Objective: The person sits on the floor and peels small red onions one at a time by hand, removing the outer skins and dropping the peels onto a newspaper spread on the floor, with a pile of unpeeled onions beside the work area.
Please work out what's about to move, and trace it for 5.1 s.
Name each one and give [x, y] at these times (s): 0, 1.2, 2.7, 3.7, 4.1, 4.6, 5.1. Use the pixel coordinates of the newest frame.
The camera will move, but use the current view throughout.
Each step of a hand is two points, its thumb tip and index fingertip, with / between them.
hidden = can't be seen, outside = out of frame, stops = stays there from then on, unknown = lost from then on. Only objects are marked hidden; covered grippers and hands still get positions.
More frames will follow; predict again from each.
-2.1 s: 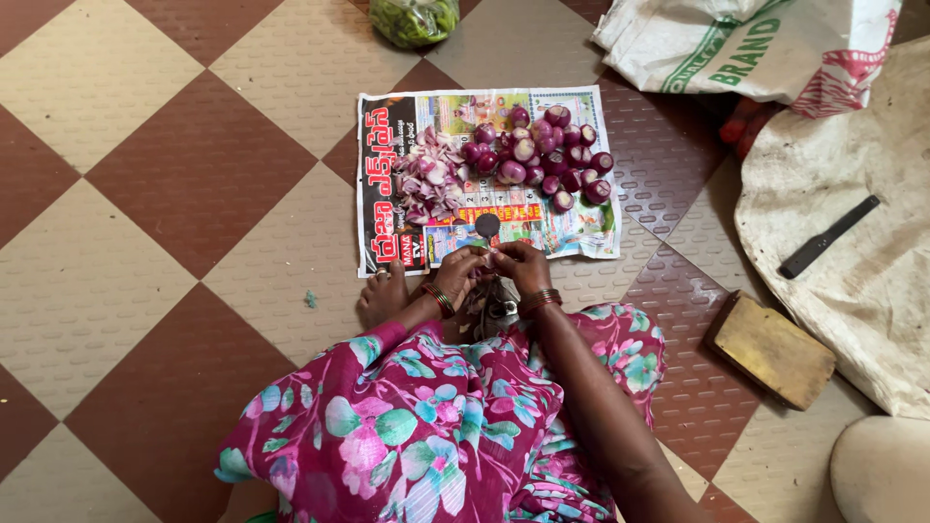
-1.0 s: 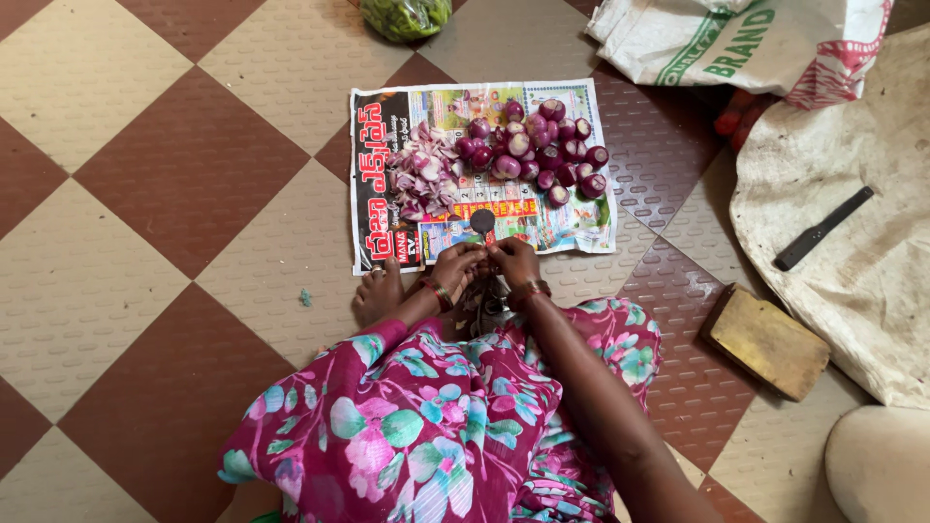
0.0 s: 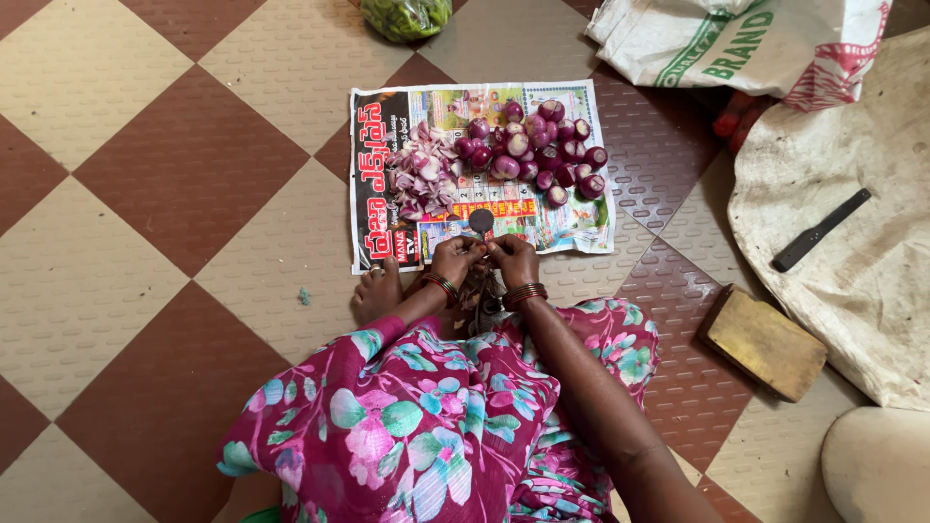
small red onion piece: [484, 247] [424, 141] hidden hidden hidden hidden hidden
small whole red onion: [565, 174] [567, 175] [498, 254] [493, 251] [491, 249] [489, 241] [506, 237]
left hand: [492, 234]/[493, 233] [441, 127]/[438, 126] [498, 263]/[492, 246] [503, 247]/[496, 246] [504, 249]/[494, 244] [500, 239]/[490, 235] [489, 268]/[481, 264]
right hand: [484, 235]/[483, 235] [550, 176]/[577, 155] [499, 256]/[497, 241] [493, 235]/[490, 242] [488, 231]/[486, 249] [481, 225]/[477, 222] [494, 229]/[503, 214]

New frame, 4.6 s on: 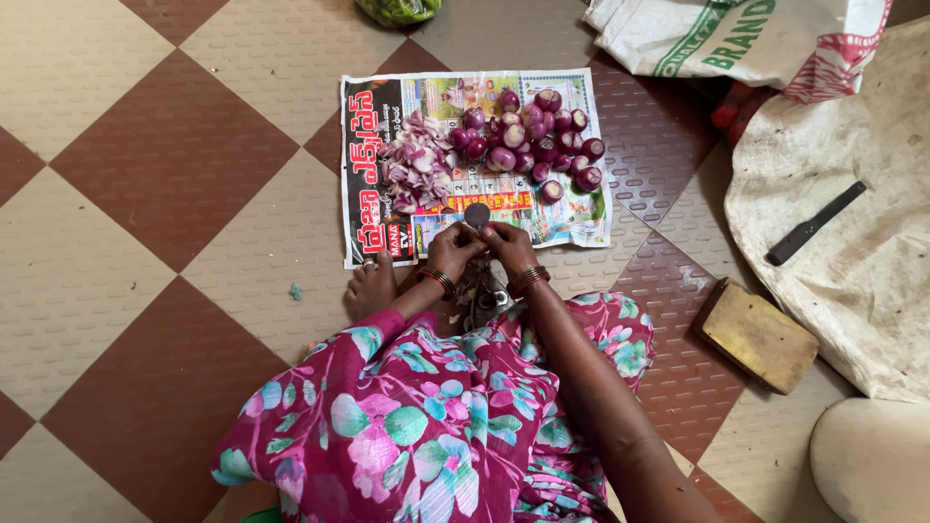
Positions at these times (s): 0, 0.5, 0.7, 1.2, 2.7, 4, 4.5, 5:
left hand: [495, 232]/[485, 228] [484, 261]/[476, 257] [462, 279]/[470, 268] [485, 251]/[479, 232] [486, 245]/[482, 234] [497, 239]/[496, 241] [490, 233]/[492, 227] [495, 242]/[490, 229]
right hand: [475, 217]/[472, 214] [489, 221]/[497, 206] [495, 234]/[495, 215] [481, 247]/[480, 225] [493, 238]/[487, 234] [477, 231]/[480, 247] [479, 226]/[480, 227] [484, 236]/[483, 230]

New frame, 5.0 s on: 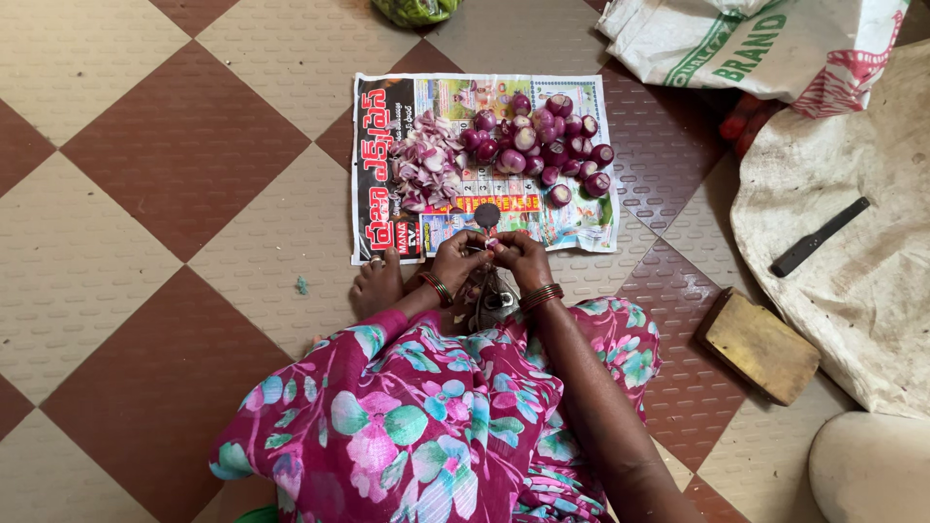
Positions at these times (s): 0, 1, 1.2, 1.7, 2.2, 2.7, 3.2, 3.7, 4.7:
right hand: [489, 238]/[488, 232] [481, 235]/[486, 253] [486, 230]/[483, 237] [488, 233]/[489, 231] [486, 231]/[492, 236] [490, 232]/[487, 235] [485, 234]/[484, 227] [482, 231]/[481, 238] [487, 232]/[484, 231]

